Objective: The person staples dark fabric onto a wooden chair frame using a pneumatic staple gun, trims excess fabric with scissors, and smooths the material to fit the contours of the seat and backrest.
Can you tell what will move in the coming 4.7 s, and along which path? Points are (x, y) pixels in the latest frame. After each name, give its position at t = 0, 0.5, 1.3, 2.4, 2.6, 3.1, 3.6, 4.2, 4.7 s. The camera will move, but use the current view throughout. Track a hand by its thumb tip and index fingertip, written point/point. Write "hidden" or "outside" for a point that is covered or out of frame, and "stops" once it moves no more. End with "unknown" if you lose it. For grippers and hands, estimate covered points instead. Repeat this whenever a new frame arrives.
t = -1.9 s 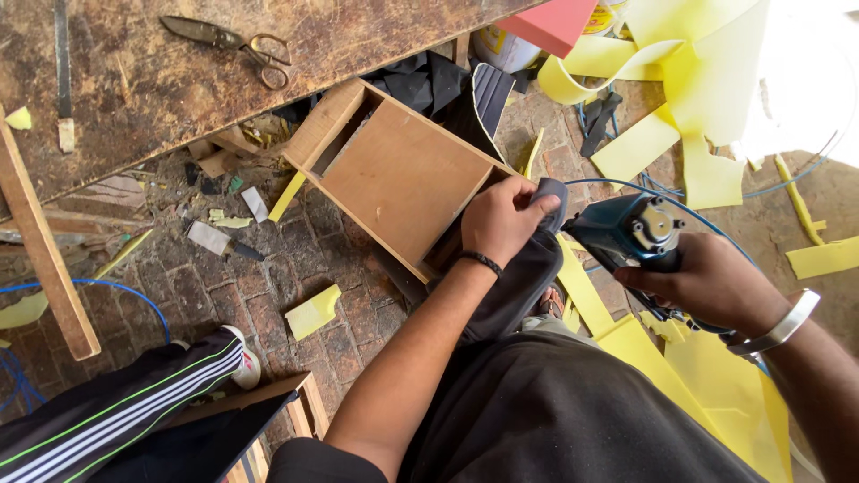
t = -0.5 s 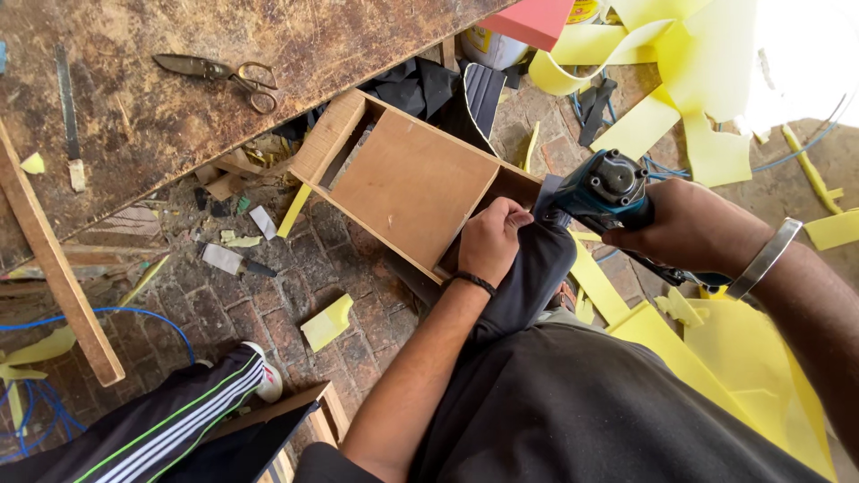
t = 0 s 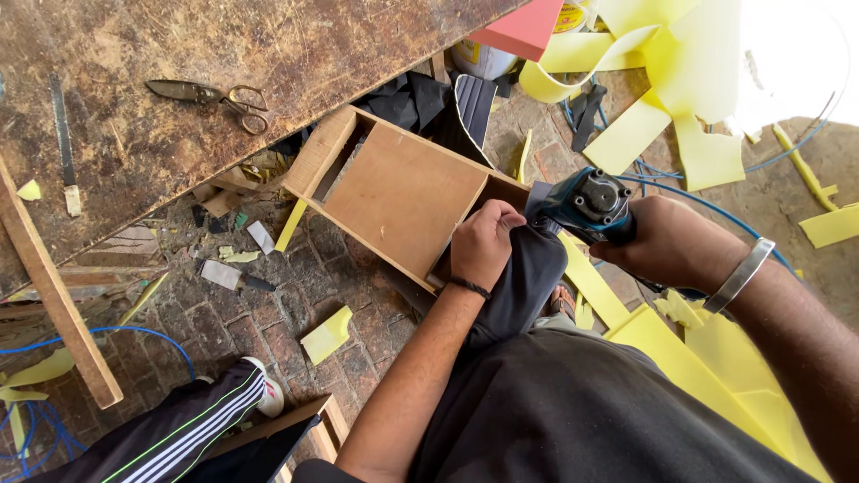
blue pneumatic staple gun: (593, 209) (588, 217) (566, 228) (556, 248) (555, 245) (557, 268) (548, 279) (566, 260) (531, 276)
wooden chair frame: (407, 199) (407, 199) (407, 199) (387, 219) (392, 219) (403, 210) (394, 210) (393, 211) (385, 210)
dark grey fabric cover: (523, 275) (525, 273) (522, 274) (490, 291) (499, 289) (499, 292) (488, 267) (497, 265) (479, 253)
left hand: (519, 208)/(513, 212) (523, 214)/(516, 215) (526, 213)/(520, 216) (475, 281)/(454, 271) (473, 285)/(444, 279) (465, 295)/(443, 293) (473, 295)/(450, 284) (472, 288)/(448, 277) (468, 286)/(447, 281)
right hand: (594, 251)/(615, 240) (592, 265)/(616, 259) (577, 272)/(601, 267) (572, 295)/(601, 298) (574, 296)/(603, 298) (578, 308)/(601, 299) (564, 331)/(589, 327) (577, 313)/(602, 307) (547, 326)/(579, 322)

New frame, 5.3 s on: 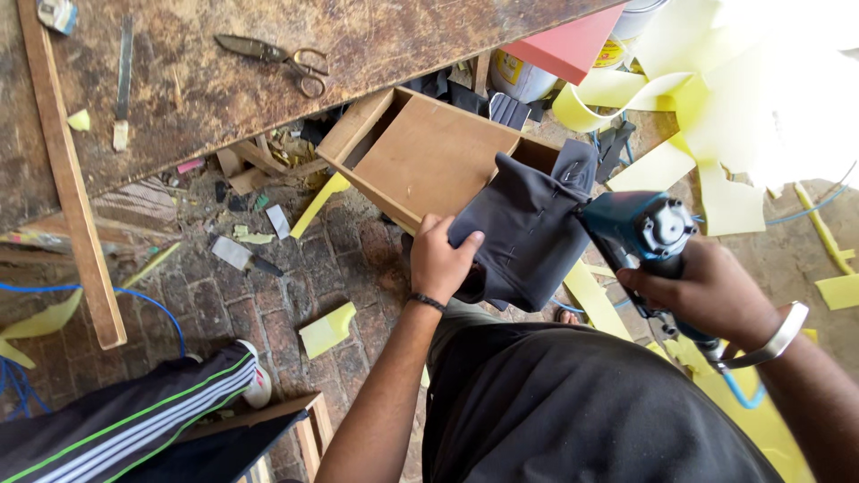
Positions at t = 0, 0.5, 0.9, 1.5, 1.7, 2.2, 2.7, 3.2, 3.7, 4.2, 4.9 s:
blue pneumatic staple gun: (647, 239) (650, 243) (715, 280) (667, 308) (641, 285) (723, 356) (742, 216) outside outside outside outside
wooden chair frame: (440, 164) (431, 167) (431, 165) (409, 182) (403, 193) (395, 165) outside (388, 81) (404, 101) (435, 137) (435, 137)
dark grey fabric cover: (523, 235) (554, 219) (557, 209) (546, 212) (543, 229) (592, 155) outside outside outside outside outside
left hand: (480, 236)/(463, 226) (554, 276)/(511, 197) (564, 233)/(538, 202) (509, 286)/(499, 221) (495, 277)/(484, 258) (574, 143)/(537, 132) outside outside outside outside outside
right hand: (621, 279)/(645, 289) (625, 287)/(636, 288) (672, 314)/(682, 330) (633, 337)/(640, 350) (607, 316)/(615, 326) (675, 362)/(674, 379) (691, 232)/(695, 247) outside outside outside outside

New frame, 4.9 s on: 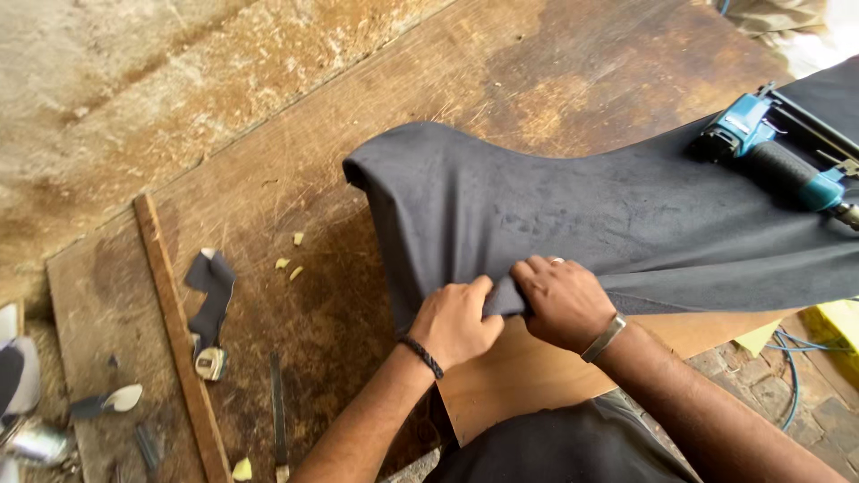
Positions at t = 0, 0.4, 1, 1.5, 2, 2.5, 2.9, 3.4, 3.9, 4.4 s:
dark grey fabric cover: (577, 221) (563, 218) (587, 240) (582, 229) (563, 228) (594, 201) (615, 198) (593, 214) (584, 219) (582, 242)
left hand: (490, 313)/(484, 302) (485, 340)/(487, 340) (535, 151)/(525, 134) (559, 321)/(586, 288) (559, 344)/(574, 280) (575, 402)/(556, 311) (540, 328)/(535, 318) (529, 347)/(534, 347) (435, 354)/(449, 364) (466, 365)/(477, 369)
right hand: (529, 312)/(523, 278) (537, 333)/(526, 329) (562, 365)/(548, 362) (561, 383)/(546, 367) (590, 397)/(553, 366) (607, 316)/(595, 303) (598, 337)/(592, 297) (602, 329)/(603, 327) (601, 337)/(601, 327) (597, 344)/(609, 331)

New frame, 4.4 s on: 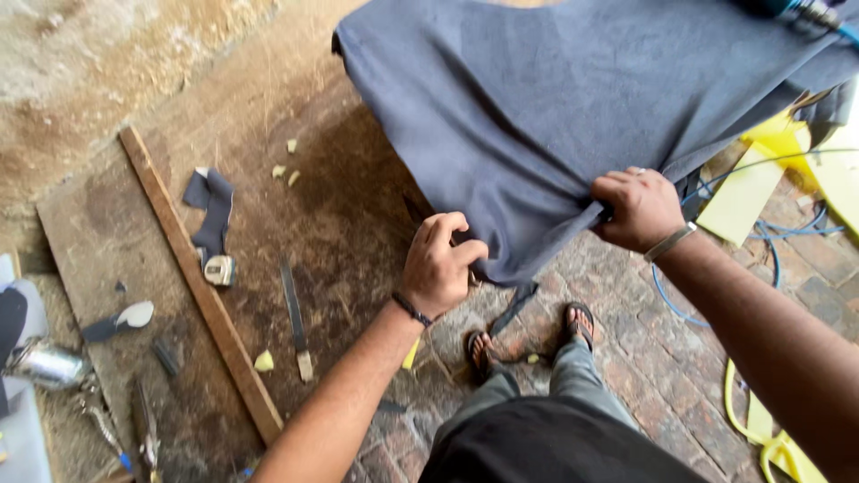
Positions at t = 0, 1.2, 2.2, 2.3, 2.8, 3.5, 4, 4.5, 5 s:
blue pneumatic staple gun: (776, 7) (776, 7) (776, 7) (776, 7) outside (559, 265) (525, 302) (527, 294) (591, 134)
dark grey fabric cover: (577, 107) (603, 92) (587, 90) (571, 89) (556, 77) (539, 106) (545, 135) (549, 108) (564, 85)
left hand: (472, 240)/(483, 242) (477, 260)/(473, 252) (482, 263)/(455, 248) (476, 271)/(447, 262) (466, 252)/(439, 260) (478, 259)/(456, 265) (476, 268)/(453, 261) (464, 261)/(451, 257) (424, 152)/(436, 157)
right hand: (594, 215)/(605, 200) (504, 251)/(510, 235) (514, 273)/(503, 266) (532, 272)/(521, 268) outside (563, 309)/(572, 286) (525, 324)/(529, 313) (520, 320)/(527, 315) (605, 181)/(618, 132)

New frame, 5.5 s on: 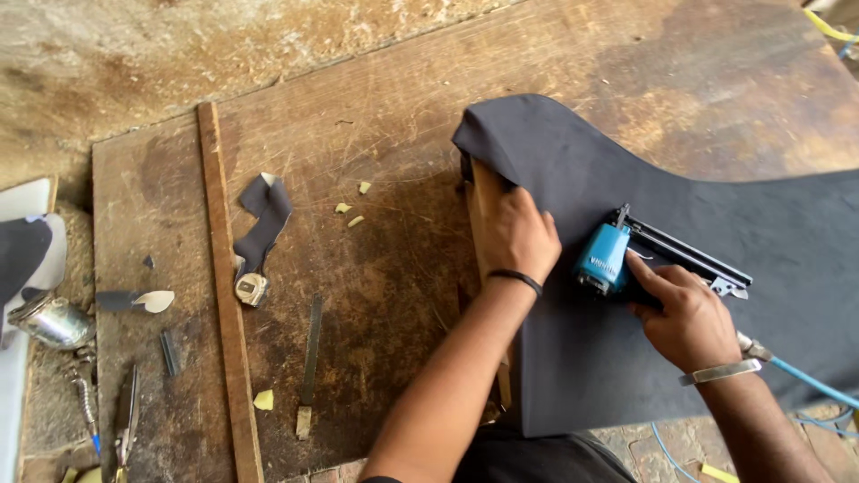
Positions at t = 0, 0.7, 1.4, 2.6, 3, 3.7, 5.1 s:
blue pneumatic staple gun: (638, 262) (656, 298) stops
wooden chair frame: (486, 221) (509, 330) hidden hidden (825, 336) (825, 336) hidden
dark grey fabric cover: (644, 268) (640, 258) (673, 260) (807, 245) (814, 246) (805, 287) (784, 258)
left hand: (544, 212)/(519, 202) (500, 185)/(485, 195) (479, 187)/(473, 191) outside outside outside outside
right hand: (636, 309)/(628, 256) (687, 380)/(756, 363) (673, 384)/(742, 366) outside outside outside outside

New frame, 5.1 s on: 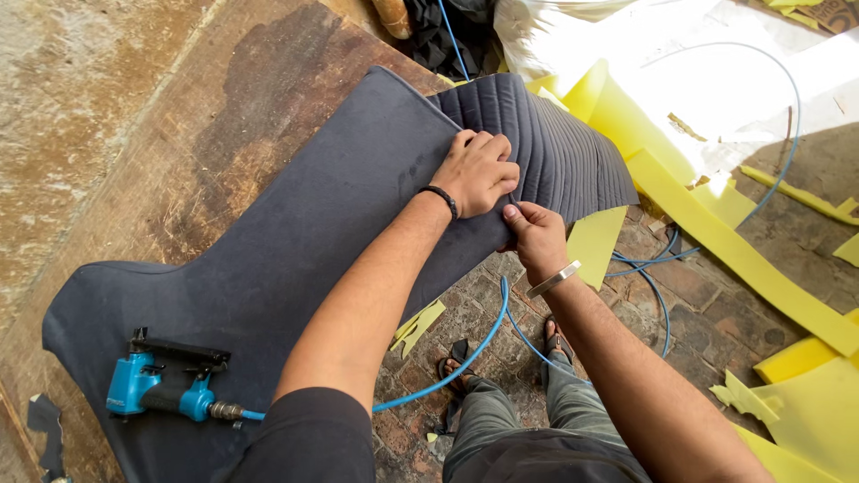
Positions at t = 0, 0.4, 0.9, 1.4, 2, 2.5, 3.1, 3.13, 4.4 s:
blue pneumatic staple gun: (161, 382) (161, 382) (161, 382) (193, 358) (461, 414) (555, 243) (536, 231) (537, 229) (397, 152)
dark grey fabric cover: (302, 262) (314, 260) (293, 282) (293, 282) (293, 282) (293, 282) (293, 282) (293, 282) (339, 245)
left hand: (510, 184)/(502, 188) (520, 204)/(509, 135) (510, 189)/(487, 127) (547, 161)/(534, 117) (512, 201)/(488, 138) (488, 205)/(471, 132) (466, 231)/(464, 137) (465, 235)/(463, 138) (406, 279)/(409, 268)
right hand: (508, 211)/(498, 219) (507, 212)/(495, 217) (472, 286)/(467, 291) (228, 432)/(201, 387) (408, 435)/(385, 383) (530, 270)/(537, 257) (520, 262)/(515, 236) (520, 260)/(516, 236) (451, 252)/(429, 217)

